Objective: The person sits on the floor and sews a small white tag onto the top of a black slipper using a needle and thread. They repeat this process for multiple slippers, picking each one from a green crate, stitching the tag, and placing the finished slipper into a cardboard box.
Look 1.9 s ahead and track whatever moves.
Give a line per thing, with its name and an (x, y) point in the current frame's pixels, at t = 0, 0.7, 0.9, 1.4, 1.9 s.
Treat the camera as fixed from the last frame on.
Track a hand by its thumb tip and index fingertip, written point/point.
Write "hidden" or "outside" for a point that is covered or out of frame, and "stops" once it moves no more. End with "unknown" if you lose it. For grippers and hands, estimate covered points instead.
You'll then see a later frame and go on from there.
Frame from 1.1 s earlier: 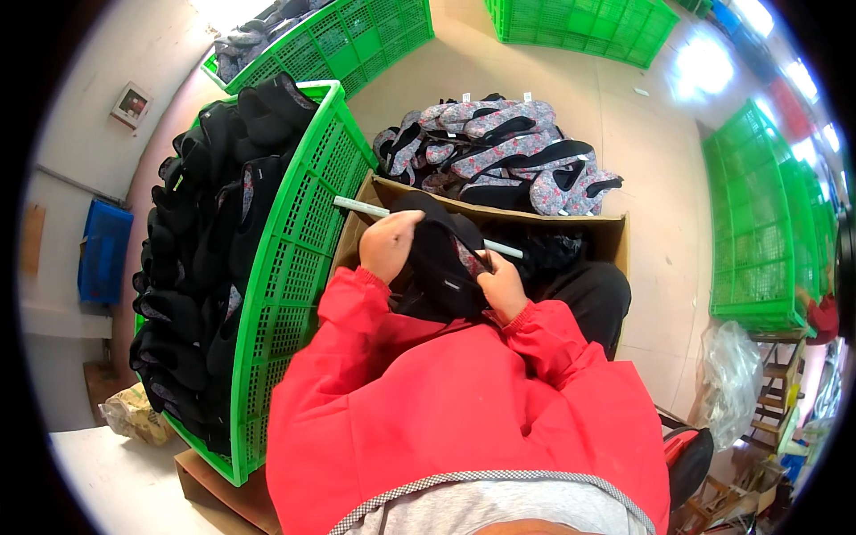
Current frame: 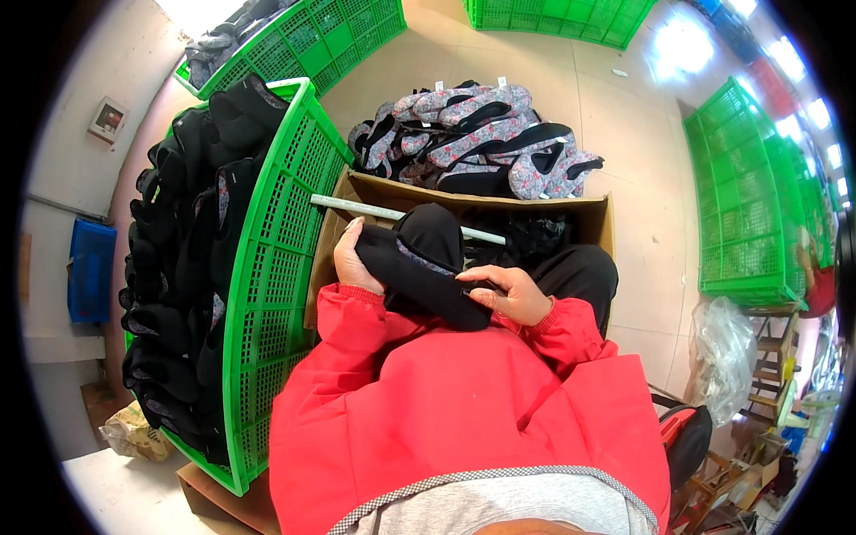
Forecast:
black slipper with floral lining: (420, 277) (440, 273) (427, 270) (432, 273) (464, 270)
small thread snips: (481, 285) (529, 251) (523, 246) (518, 255) (546, 241)
left hand: (356, 220)/(366, 216) (350, 222)/(362, 239) (329, 226)/(345, 242) (343, 244)/(362, 259) (415, 268)/(416, 268)
right hand: (475, 294)/(462, 280) (504, 246)/(500, 241) (511, 241)/(496, 237) (505, 252)/(486, 257) (537, 240)/(518, 244)

